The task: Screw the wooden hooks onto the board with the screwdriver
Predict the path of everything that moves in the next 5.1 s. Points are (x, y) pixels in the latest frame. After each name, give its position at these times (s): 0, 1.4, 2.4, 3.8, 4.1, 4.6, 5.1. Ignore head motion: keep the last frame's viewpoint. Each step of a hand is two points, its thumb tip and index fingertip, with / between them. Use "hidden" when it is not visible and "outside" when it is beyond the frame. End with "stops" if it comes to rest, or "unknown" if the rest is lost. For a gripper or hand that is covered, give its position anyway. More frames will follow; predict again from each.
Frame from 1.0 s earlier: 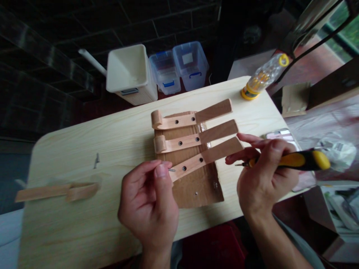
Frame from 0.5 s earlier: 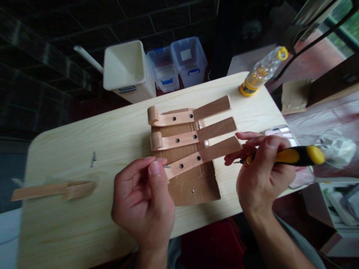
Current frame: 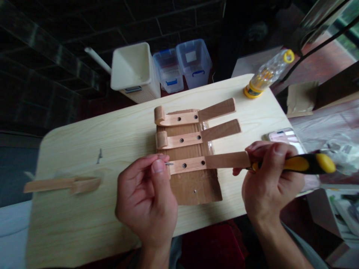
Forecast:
yellow and black screwdriver: (292, 163) (273, 154) stops
small metal screw: (169, 164) (204, 163) hidden hidden hidden hidden hidden
left hand: (160, 159)/(158, 156) (200, 167)/(201, 160) (202, 169)/(209, 165) (200, 169)/(209, 167) (200, 169)/(210, 167) (201, 168)/(209, 166) (201, 168)/(208, 163)
right hand: (277, 142)/(260, 154) (254, 136)/(243, 148) (252, 135)/(242, 150) (256, 136)/(241, 152) (255, 135)/(239, 154) (254, 134)/(241, 153) (255, 136)/(243, 155)

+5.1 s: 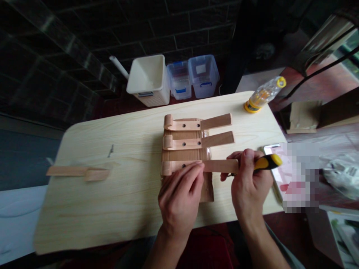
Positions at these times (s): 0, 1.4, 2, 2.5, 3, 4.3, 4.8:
yellow and black screwdriver: (257, 164) (217, 154) (231, 146) (238, 146) (223, 160) (209, 158) (207, 160)
wooden hook: (203, 166) (203, 167) (203, 168) (200, 170) (196, 172) (201, 167) (202, 167)
small metal screw: hidden (199, 168) (199, 167) (200, 172) (201, 179) hidden hidden
left hand: (198, 170)/(204, 166) (198, 171)/(198, 164) (198, 173)/(198, 165) (204, 180)/(198, 167) (198, 185)/(202, 182) (201, 173)/(198, 162) (200, 171)/(200, 165)
right hand: (244, 146)/(235, 162) (211, 168)/(212, 145) (230, 150)/(236, 134) (246, 143)/(251, 116) (230, 157)/(241, 120) (209, 171)/(209, 135) (207, 176)/(203, 141)

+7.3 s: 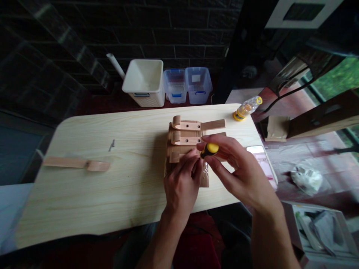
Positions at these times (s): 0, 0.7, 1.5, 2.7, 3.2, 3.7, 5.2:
right hand: (208, 161)/(201, 142) (208, 163)/(203, 140) (213, 166)/(203, 141) (211, 164)/(204, 151) (212, 164)/(210, 154) (213, 163)/(212, 153) (211, 161)/(210, 151)

